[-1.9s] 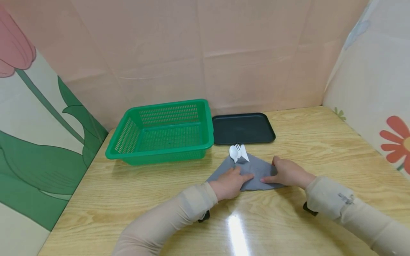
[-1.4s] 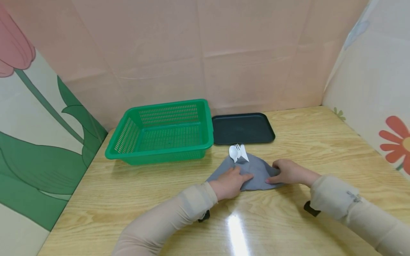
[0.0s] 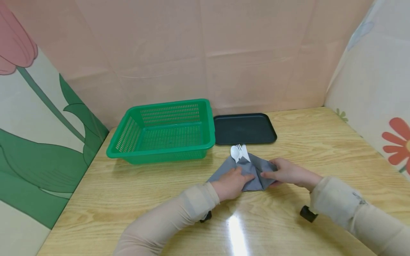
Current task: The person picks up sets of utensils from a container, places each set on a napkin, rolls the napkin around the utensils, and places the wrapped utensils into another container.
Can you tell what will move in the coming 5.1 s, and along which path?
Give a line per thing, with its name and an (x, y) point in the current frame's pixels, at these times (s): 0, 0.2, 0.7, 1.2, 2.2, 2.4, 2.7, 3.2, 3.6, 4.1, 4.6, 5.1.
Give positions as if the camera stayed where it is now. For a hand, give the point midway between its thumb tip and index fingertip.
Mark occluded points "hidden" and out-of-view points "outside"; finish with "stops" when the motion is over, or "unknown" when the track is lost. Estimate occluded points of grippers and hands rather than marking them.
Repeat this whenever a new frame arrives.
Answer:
grey cloth napkin with white cutlery: (250, 170) (250, 169) (248, 169) (248, 170) (247, 168) (248, 171) (248, 173) (246, 173) (246, 173) (244, 172) stops
left hand: (256, 182) (256, 182) (256, 182) (256, 182) (254, 181) (251, 180) (249, 181) (248, 176) stops
right hand: (269, 174) (267, 174) (265, 174) (264, 175) (262, 178) (263, 178) (260, 176) (258, 179) (259, 182) (261, 186) (258, 189) (256, 191)

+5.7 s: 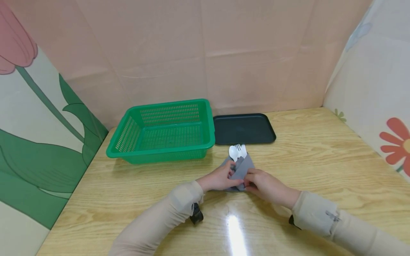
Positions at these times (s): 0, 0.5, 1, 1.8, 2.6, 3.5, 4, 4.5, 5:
grey cloth napkin with white cutlery: (241, 171) (240, 171) (239, 172) (238, 170) (238, 169) (238, 168) (238, 167) (238, 167) (229, 174)
left hand: (247, 173) (240, 182) (238, 186) (238, 186) (241, 181) (239, 182) (241, 183) (241, 185) (228, 178)
right hand: (255, 190) (255, 190) (253, 188) (250, 184) (247, 184) (246, 184) stops

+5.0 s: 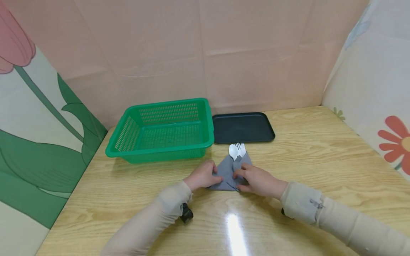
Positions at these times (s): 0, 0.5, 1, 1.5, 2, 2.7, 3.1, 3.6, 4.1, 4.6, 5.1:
left hand: (227, 177) (219, 178) (214, 182) (214, 182) (215, 181) (216, 180) (217, 179) (219, 177) (221, 176) (223, 175) (225, 175)

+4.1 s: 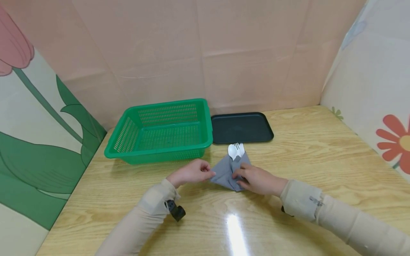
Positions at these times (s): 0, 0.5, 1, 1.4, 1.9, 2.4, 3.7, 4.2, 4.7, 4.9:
grey cloth napkin with white cutlery: (228, 173) (229, 173) (230, 173) (232, 173) (232, 173) (233, 172) (237, 175) stops
left hand: (220, 176) (222, 175) (224, 175) (226, 174) (229, 172) (230, 172) (240, 170) (243, 169) (246, 168) (246, 167)

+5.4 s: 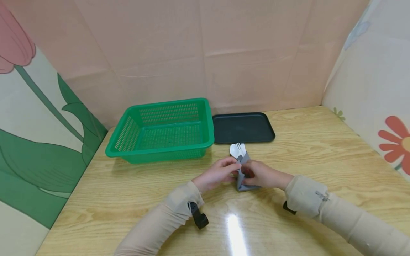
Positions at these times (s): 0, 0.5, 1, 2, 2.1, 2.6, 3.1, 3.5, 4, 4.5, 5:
left hand: (248, 167) (250, 167) (251, 167) (254, 168) (254, 168) (256, 168) (258, 170) (261, 171) (262, 169) (251, 169) (250, 175)
right hand: (250, 179) (248, 178) (249, 178) (249, 176) (248, 176) (249, 177) (251, 176) (251, 176) (255, 175) stops

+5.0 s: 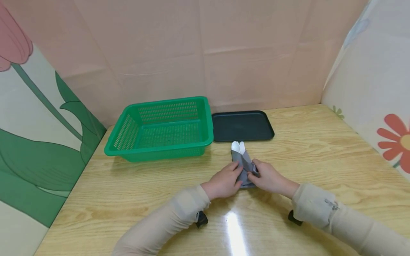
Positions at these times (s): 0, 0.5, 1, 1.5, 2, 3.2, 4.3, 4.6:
right hand: (257, 172) (257, 172) (258, 172) (265, 174) (268, 176) stops

